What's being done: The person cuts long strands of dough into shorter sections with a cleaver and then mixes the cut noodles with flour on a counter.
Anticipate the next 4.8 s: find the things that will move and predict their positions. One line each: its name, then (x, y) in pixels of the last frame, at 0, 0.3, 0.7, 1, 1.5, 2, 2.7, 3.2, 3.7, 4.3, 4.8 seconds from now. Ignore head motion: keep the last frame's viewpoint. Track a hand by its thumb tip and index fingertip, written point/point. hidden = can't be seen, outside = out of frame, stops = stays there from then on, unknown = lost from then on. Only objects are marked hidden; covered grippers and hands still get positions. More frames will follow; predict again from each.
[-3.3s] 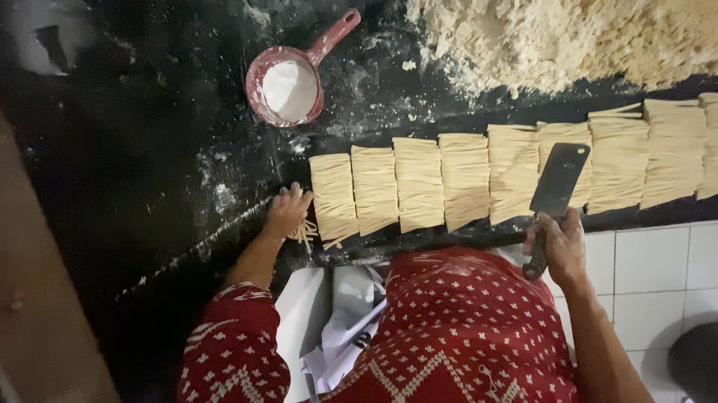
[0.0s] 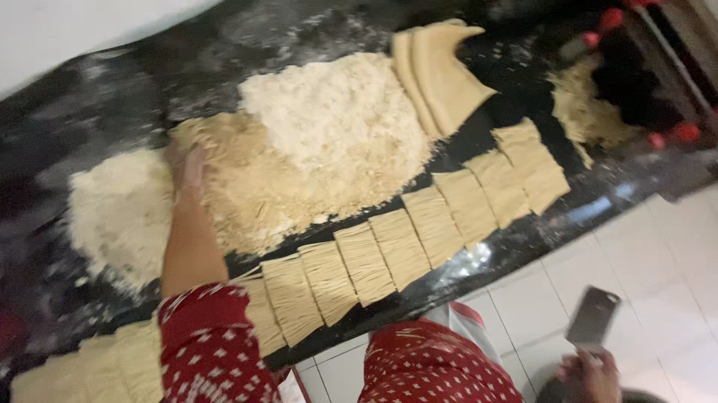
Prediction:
steel cleaver: (591, 327) (588, 324) (635, 303) (705, 235) (716, 159) hidden hidden hidden hidden hidden hidden
large clump of noodle scraps: (586, 110) (586, 110) (586, 110) (586, 110) (586, 110) (586, 110) (580, 101) (593, 98) (599, 92) (580, 95) (584, 75)
left hand: (177, 149)/(177, 147) (192, 144)/(143, 159) (334, 166)/(308, 156) (544, 208)/(530, 183) (605, 182)/(648, 136) (593, 148)/(611, 118) (601, 136)/(616, 113) (592, 103)/(573, 82) (593, 92)/(576, 67) (599, 100)/(577, 92) (594, 80)/(582, 69)
right hand: (578, 348)/(587, 352) (578, 343)/(582, 350) (629, 319)/(626, 324) (700, 255)/(700, 248) (711, 162)/(715, 159) outside outside (615, 190)/(614, 167) (588, 139)/(599, 123) (591, 104)/(606, 94) (585, 99)/(585, 93)

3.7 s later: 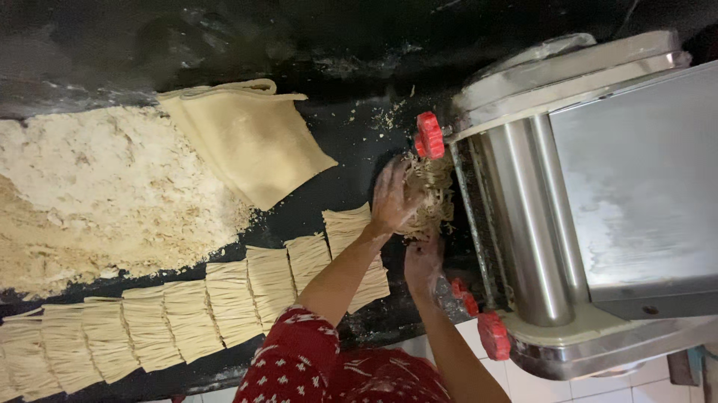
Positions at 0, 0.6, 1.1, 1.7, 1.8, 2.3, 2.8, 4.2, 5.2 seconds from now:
large clump of noodle scraps: (425, 196) (414, 189) (414, 172) (423, 196) (411, 192) (27, 175) outside outside outside
left hand: (424, 192)/(411, 159) (413, 211)/(396, 194) (411, 188)/(405, 169) (413, 201)/(410, 196) (399, 201)/(397, 196) (30, 198)/(20, 181) outside (64, 353)/(33, 351) (123, 351)/(106, 345)
right hand: (413, 239)/(433, 223) (451, 188)/(470, 181) (433, 188)/(437, 179) (422, 208)/(429, 209) (409, 208)/(416, 209) (55, 198)/(63, 198) outside (383, 163)/(424, 148) (373, 102)/(406, 94)

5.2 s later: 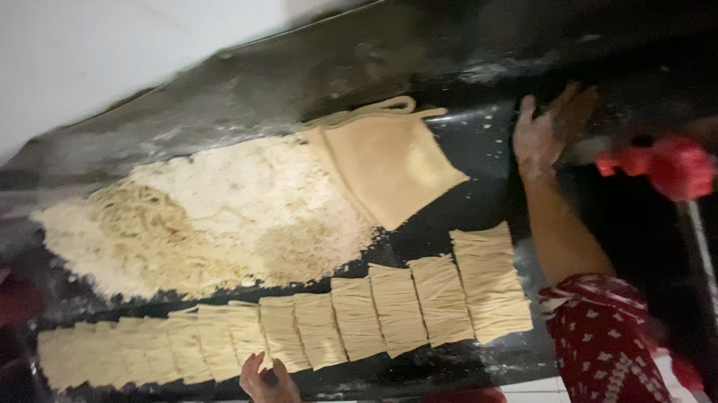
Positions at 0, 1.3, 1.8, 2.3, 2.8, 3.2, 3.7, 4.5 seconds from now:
large clump of noodle scraps: (137, 218) (137, 218) (137, 218) (124, 214) (97, 202) (142, 207) (131, 216) (131, 216)
left hand: (275, 362)/(262, 356) outside (134, 247)/(84, 227) (139, 220)/(108, 197) (97, 201)/(96, 187) (145, 196)/(140, 192) (56, 213)/(60, 209) (156, 305)/(170, 300)
right hand: (528, 100)/(575, 86) (509, 156)/(506, 145) (185, 186)/(176, 173) (144, 249)/(93, 221) (78, 223)/(60, 194) (135, 228)/(106, 198) (97, 217)/(115, 210) (259, 309)/(254, 298)

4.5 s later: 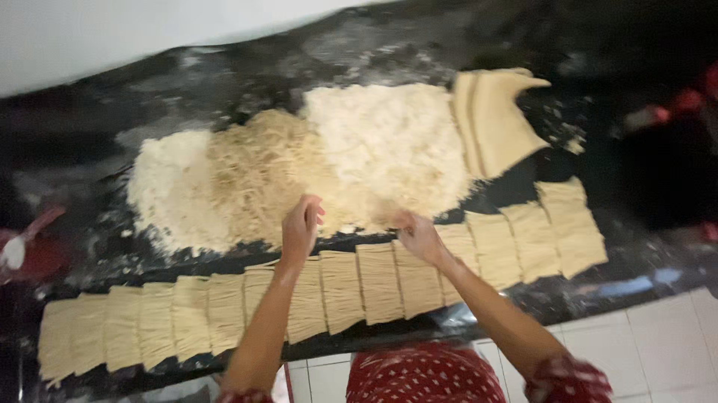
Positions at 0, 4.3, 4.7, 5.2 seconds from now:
round red tray: hidden (633, 269) (465, 294) (431, 281)
left hand: (318, 208)/(321, 212) (431, 345)/(418, 283) (352, 372)/(313, 351) (316, 336)/(307, 319)
right hand: (396, 231)/(392, 220) outside (586, 269)/(583, 216) (548, 253)/(530, 219)

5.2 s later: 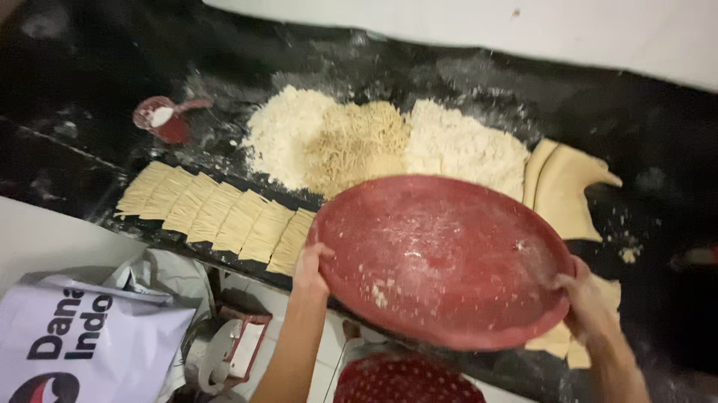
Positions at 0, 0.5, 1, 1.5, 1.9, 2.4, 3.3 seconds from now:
round red tray: (441, 261) (404, 242) (398, 240) (412, 238) (448, 250) (411, 250) (430, 247)
section of cut noodles: (606, 302) (606, 302) (606, 302) (606, 302) (606, 302) (595, 319) (594, 329)
left hand: (330, 254)/(330, 241) (308, 214)/(313, 189) (303, 219)/(303, 214) (314, 228)/(311, 201) (350, 280)/(338, 259) (362, 322)/(335, 301) (398, 330)/(358, 326)
right hand: (551, 288)/(548, 257) (502, 278)/(500, 258) (497, 291)/(516, 256) (509, 307)/(540, 277) (566, 298)/(591, 270) (594, 331)/(617, 281) (595, 335)/(588, 306)

